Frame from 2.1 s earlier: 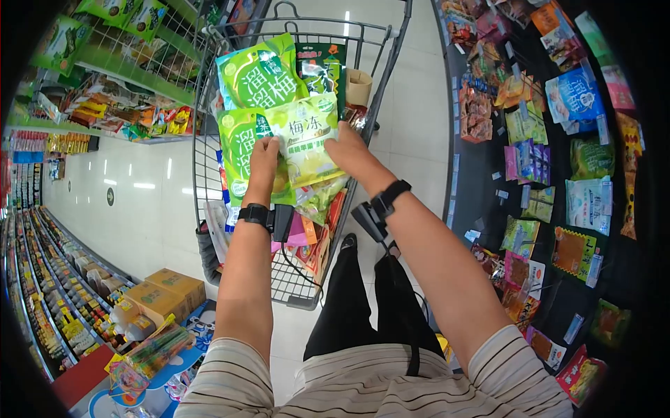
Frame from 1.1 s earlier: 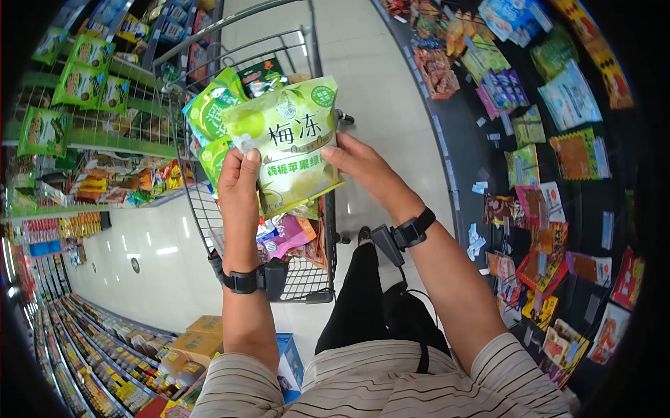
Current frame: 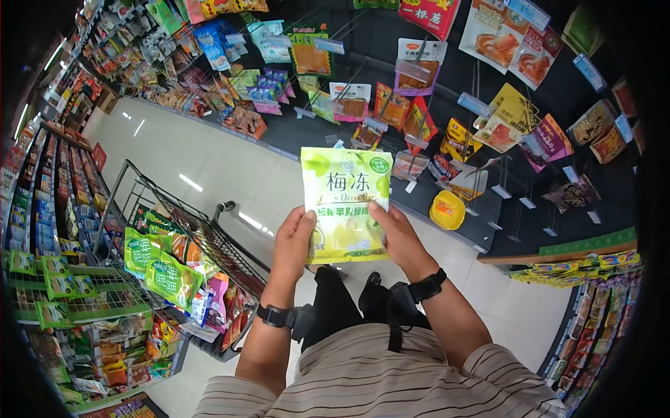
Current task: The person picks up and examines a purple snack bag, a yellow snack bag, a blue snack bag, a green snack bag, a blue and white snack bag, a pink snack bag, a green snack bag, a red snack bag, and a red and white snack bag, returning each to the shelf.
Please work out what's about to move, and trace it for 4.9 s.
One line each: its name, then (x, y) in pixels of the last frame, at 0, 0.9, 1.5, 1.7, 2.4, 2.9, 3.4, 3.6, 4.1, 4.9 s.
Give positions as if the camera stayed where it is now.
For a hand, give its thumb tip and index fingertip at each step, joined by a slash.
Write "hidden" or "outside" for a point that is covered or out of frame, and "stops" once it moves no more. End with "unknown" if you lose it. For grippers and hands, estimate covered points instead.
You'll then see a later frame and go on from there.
light green plum jelly bag: (347, 204) (286, 170) (277, 162) (267, 158) (257, 142) (249, 143) (230, 145) (225, 153) (207, 169) (202, 154)
left hand: (311, 213)/(319, 209) (258, 179)/(267, 183) (254, 171)/(258, 176) (245, 169)/(248, 174) (235, 152)/(238, 158) (226, 159)/(231, 163) (206, 163)/(211, 167) (198, 170)/(202, 175) (188, 182)/(192, 187) (189, 184)/(194, 183)
right hand: (373, 203)/(362, 200) (305, 163)/(306, 168) (295, 157)/(298, 163) (283, 153)/(285, 156) (273, 127)/(272, 134) (269, 131)/(266, 135) (253, 125)/(252, 126) (246, 113)/(248, 114) (210, 131)/(222, 131) (188, 121)/(200, 124)

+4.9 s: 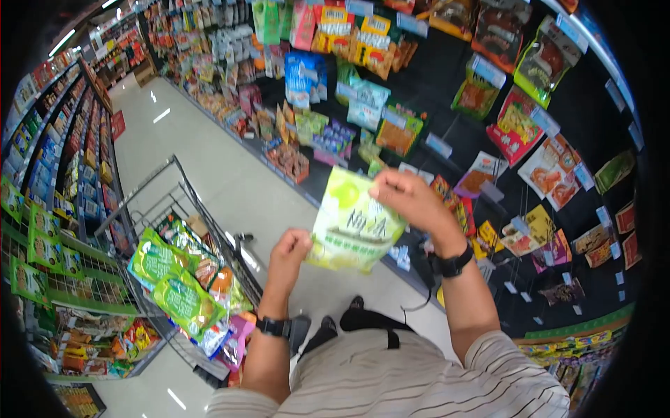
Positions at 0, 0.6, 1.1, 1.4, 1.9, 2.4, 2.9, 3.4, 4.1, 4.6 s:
light green plum jelly bag: (354, 223) (364, 226) (353, 199) (355, 189) (331, 176) (296, 150) (297, 150) (305, 149) (288, 144) (270, 129)
left hand: (308, 239)/(310, 238) (313, 234)/(316, 238) (310, 222)/(315, 224) (318, 216)/(323, 219) (314, 203)/(314, 204) (283, 175)/(286, 179) (283, 173)/(287, 177) (288, 171)/(294, 177) (272, 154)/(275, 158) (263, 137)/(266, 143)
right hand: (373, 193)/(378, 199) (376, 192)/(380, 201) (380, 192)/(370, 193) (369, 188)/(363, 191) (346, 178)/(341, 182) (313, 155)/(310, 161) (315, 156)/(312, 162) (324, 154)/(320, 161) (303, 156)/(301, 160) (287, 138)/(287, 143)

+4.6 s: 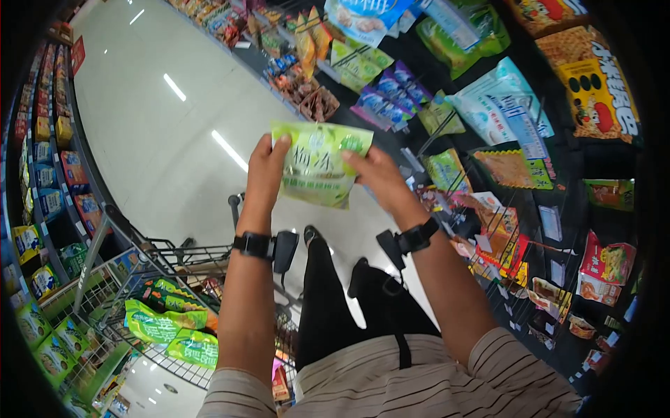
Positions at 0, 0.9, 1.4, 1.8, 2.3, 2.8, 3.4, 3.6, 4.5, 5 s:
light green plum jelly bag: (318, 163) (306, 121) (317, 109) (326, 97) (329, 85) (330, 84) (338, 80) stops
left hand: (286, 137)/(291, 145) (287, 100)/(288, 107) (307, 87)/(304, 92) (317, 77)/(316, 80) (318, 66)/(321, 69) (318, 65)/(319, 66) (310, 67)/(308, 68) (306, 82)/(306, 84) (263, 325)/(275, 323) (241, 396)/(243, 392)
right hand: (347, 154)/(341, 151) (327, 103)/(325, 105) (338, 96)/(336, 95) (346, 88)/(345, 88) (351, 75)/(350, 75) (347, 70)/(350, 72) (348, 69)/(351, 72) (350, 69)/(351, 71) (288, 263)/(282, 262) (307, 360)/(305, 356)

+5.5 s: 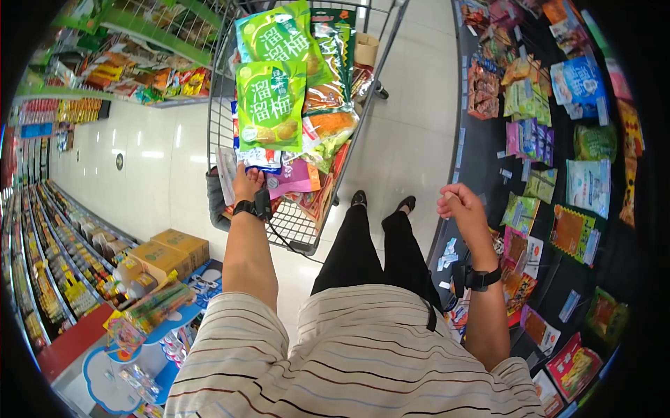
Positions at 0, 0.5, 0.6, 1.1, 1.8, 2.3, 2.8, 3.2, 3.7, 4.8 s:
blue, red and white snack bag: (256, 157) (243, 169) (226, 181) (365, 342) (425, 384) (402, 391) (400, 406) (390, 407) (371, 409) outside
left hand: (239, 162)/(246, 166) (223, 176)/(222, 171) (202, 194)/(203, 187) (278, 353)/(292, 324) (360, 373)/(372, 356) (402, 391)/(408, 385) (399, 408)/(405, 402) (391, 409)/(395, 403) (377, 408)/(377, 402) outside/(370, 413)
right hand: (449, 193)/(442, 192) (422, 231)/(415, 228) (410, 248)/(404, 243) (410, 368)/(400, 345) (443, 412)/(446, 395) outside/(421, 401) outside/(404, 413) outside/(392, 411) outside/(376, 413) outside

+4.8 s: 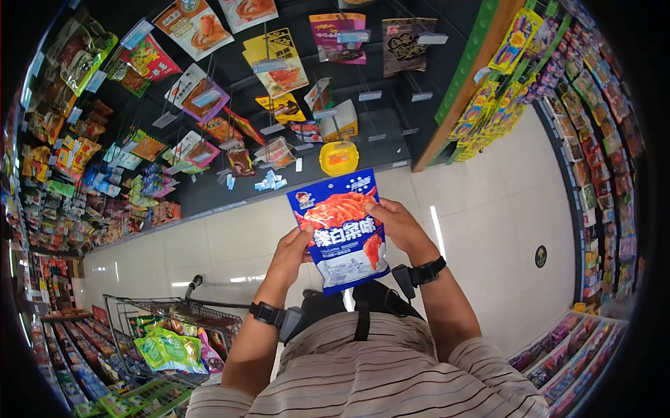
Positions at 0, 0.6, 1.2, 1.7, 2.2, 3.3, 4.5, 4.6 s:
blue, red and white snack bag: (340, 230) (320, 220) (268, 233) (239, 228) (285, 223) (323, 211) (308, 171) (309, 170)
left hand: (309, 228)/(319, 228) (287, 221)/(296, 217) (237, 230)/(248, 227) (222, 223)/(232, 222) (268, 219)/(277, 221) (305, 201)/(312, 204) (295, 169)/(296, 169) (298, 167)/(297, 167)
right hand: (368, 205)/(358, 206) (345, 190)/(334, 192) (280, 201)/(277, 201) (249, 207)/(249, 208) (298, 205)/(297, 207) (339, 192)/(336, 194) (320, 166)/(318, 166) (321, 165)/(319, 164)

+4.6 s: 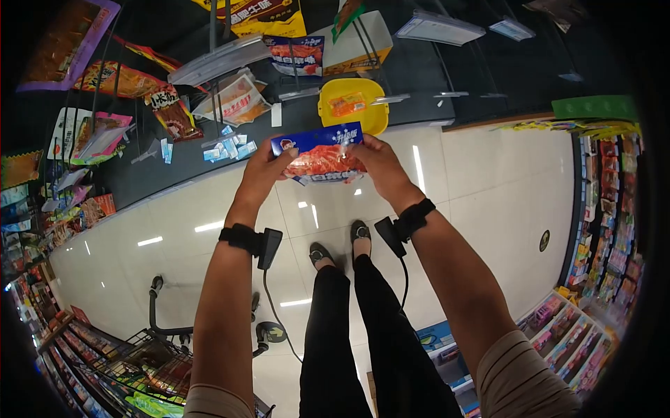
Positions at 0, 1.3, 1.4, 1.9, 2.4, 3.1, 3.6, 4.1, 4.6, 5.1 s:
blue, red and white snack bag: (319, 156) (304, 115) (303, 114) (301, 107) (301, 99) (303, 99) (308, 98) (309, 96) (306, 89) (302, 91)
left hand: (293, 150)/(289, 144) (280, 100)/(278, 99) (278, 99)/(276, 98) (278, 99)/(276, 93) (279, 88)/(280, 88) (284, 89)/(283, 88) (288, 86)/(288, 84) (287, 84)/(286, 82) (284, 75)/(283, 70) (277, 70)/(277, 62)
right hand: (350, 146)/(343, 141) (332, 100)/(328, 101) (332, 99)/(327, 100) (326, 99)/(321, 98) (325, 87)/(319, 82) (325, 86)/(320, 83) (325, 84)/(321, 83) (324, 81)/(320, 78) (324, 75)/(318, 71) (336, 95)/(340, 82)

